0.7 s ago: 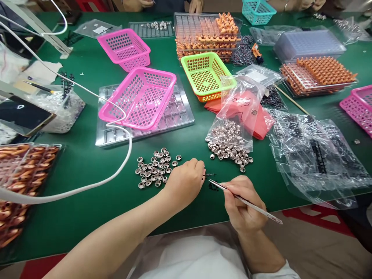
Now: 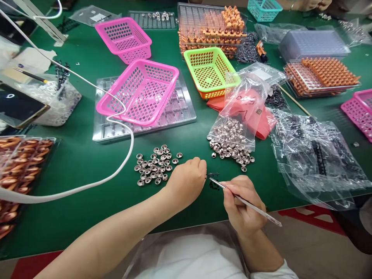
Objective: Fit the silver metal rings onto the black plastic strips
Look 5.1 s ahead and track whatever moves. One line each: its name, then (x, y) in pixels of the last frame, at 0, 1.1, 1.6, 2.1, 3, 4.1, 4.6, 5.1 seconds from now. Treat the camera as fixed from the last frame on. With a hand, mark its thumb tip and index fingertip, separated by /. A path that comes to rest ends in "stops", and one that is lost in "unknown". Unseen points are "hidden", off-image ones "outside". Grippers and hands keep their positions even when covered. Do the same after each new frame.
metal tweezers: (245, 201) (246, 196) (248, 194) (259, 189) (256, 191) (254, 196) stops
black plastic strip: (212, 174) hidden hidden (191, 156) (194, 158) (199, 165) stops
silver metal ring: (206, 177) (207, 185) (215, 192) (212, 169) (213, 172) (217, 173) stops
left hand: (201, 169)/(200, 172) (208, 189)/(208, 188) (217, 195)/(214, 193) (214, 171)/(211, 173) (215, 171)/(218, 170) (222, 176)/(219, 173) stops
right hand: (224, 191)/(228, 189) (230, 189)/(230, 191) (237, 191)/(239, 192) (246, 182)/(247, 184) (239, 181)/(240, 183) (232, 185)/(237, 182) stops

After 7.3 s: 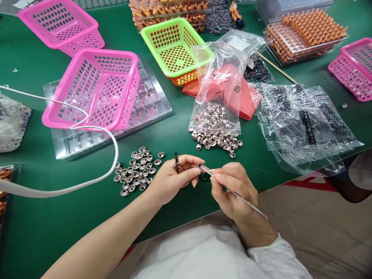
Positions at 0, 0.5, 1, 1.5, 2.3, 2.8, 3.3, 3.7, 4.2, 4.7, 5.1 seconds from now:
metal tweezers: (234, 192) (233, 194) (233, 194) (233, 196) (232, 197) (244, 192) (247, 189) (246, 190) (254, 193) (248, 187) (238, 189)
black plastic strip: (177, 163) (177, 162) (177, 162) (177, 162) (175, 163) (177, 161) (169, 159) hidden hidden hidden (204, 163)
silver metal ring: (199, 146) (199, 146) (199, 146) (199, 146) (199, 146) (199, 146) (199, 146) (199, 146) (199, 146) (197, 155) (199, 168)
left hand: (203, 169)/(204, 164) (203, 169)/(204, 164) (204, 169)/(205, 164) (202, 169)/(205, 164) (203, 170)/(203, 166) (204, 170)/(204, 166) (195, 169)/(197, 166) (152, 165)/(151, 164) (202, 153)/(194, 148) (195, 156)/(194, 154) (196, 159)/(196, 158)
right hand: (214, 180)/(214, 179) (214, 181)/(215, 180) (214, 180)/(214, 180) (214, 181)/(215, 181) (213, 183)/(213, 182) (222, 182)/(227, 181) (227, 180)/(230, 178) (224, 181)/(228, 180) (233, 182)/(239, 182) (227, 180)/(230, 178) (217, 182)/(219, 180)

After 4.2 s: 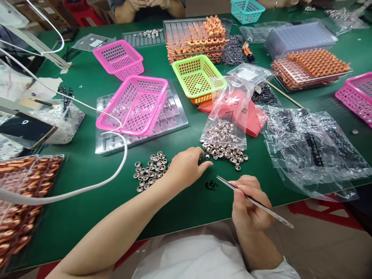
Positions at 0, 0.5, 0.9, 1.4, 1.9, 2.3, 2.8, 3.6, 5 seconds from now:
metal tweezers: (255, 201) (249, 196) (240, 196) (237, 195) (238, 192) (239, 189) (251, 187) (243, 191) (237, 194)
black plastic strip: hidden hidden (211, 172) (212, 173) (212, 174) (202, 169) (186, 161) (185, 167) (186, 169)
silver metal ring: (208, 157) (205, 164) (206, 176) (206, 176) (206, 178) (208, 183) (206, 172) (204, 174) (206, 175)
left hand: (210, 162)/(203, 157) (203, 164)/(203, 162) (204, 167)/(204, 167) (204, 168)/(203, 169) (203, 175)/(204, 173) (209, 186)/(212, 184) (208, 174)/(207, 173) (206, 175)/(209, 173) (207, 177)/(209, 175)
right hand: (236, 190)/(241, 189) (231, 188)/(234, 185) (222, 189)/(223, 186) (220, 188)/(220, 185) (220, 187)/(220, 185) (225, 185)/(226, 186) (238, 181)/(239, 183) (225, 182)/(226, 181) (218, 185)/(219, 181)

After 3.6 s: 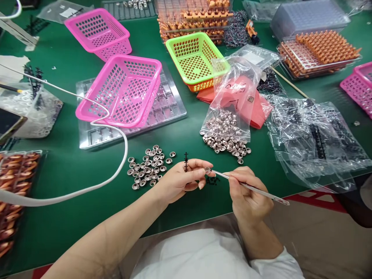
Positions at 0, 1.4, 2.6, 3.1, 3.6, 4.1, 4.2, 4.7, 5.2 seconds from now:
metal tweezers: (250, 188) (243, 191) (237, 199) (240, 194) (238, 196) (240, 200) (240, 200) (240, 198) (237, 203)
right hand: (230, 178)/(232, 178) (222, 181)/(224, 178) (218, 185)/(220, 184) (221, 184)/(222, 182) (220, 184)/(221, 182) (220, 185)/(222, 184) (221, 185)/(223, 183) (221, 185)/(223, 182) (218, 187)/(218, 185)

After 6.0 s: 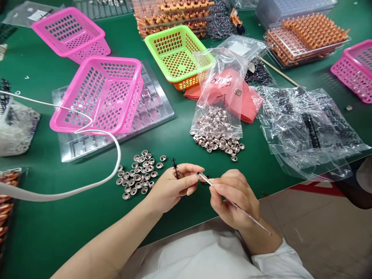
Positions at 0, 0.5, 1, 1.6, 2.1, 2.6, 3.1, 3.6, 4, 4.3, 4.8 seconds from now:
metal tweezers: (235, 204) (234, 202) (225, 211) (247, 197) (242, 195) (240, 196) (240, 195) (237, 195) (245, 195) (249, 195) (248, 194)
right hand: (214, 190)/(214, 189) (213, 189)/(213, 187) (207, 194)/(204, 194) (225, 186)/(229, 184) (219, 185)/(221, 184) (217, 185)/(218, 185) (216, 185)/(217, 185) (215, 185)/(216, 186) (222, 185)/(227, 185) (227, 184)/(233, 184) (226, 184)/(231, 183)

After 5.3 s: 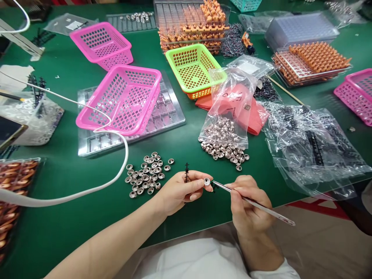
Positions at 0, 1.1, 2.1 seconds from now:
metal tweezers: (253, 203) (253, 200) (283, 221)
black plastic strip: (187, 173) (145, 160) (186, 181)
left hand: (208, 182)/(212, 180) (159, 164)/(161, 162) (184, 158)/(201, 155)
right hand: (232, 192)/(237, 192) (233, 187)/(236, 190) (271, 209)/(248, 211)

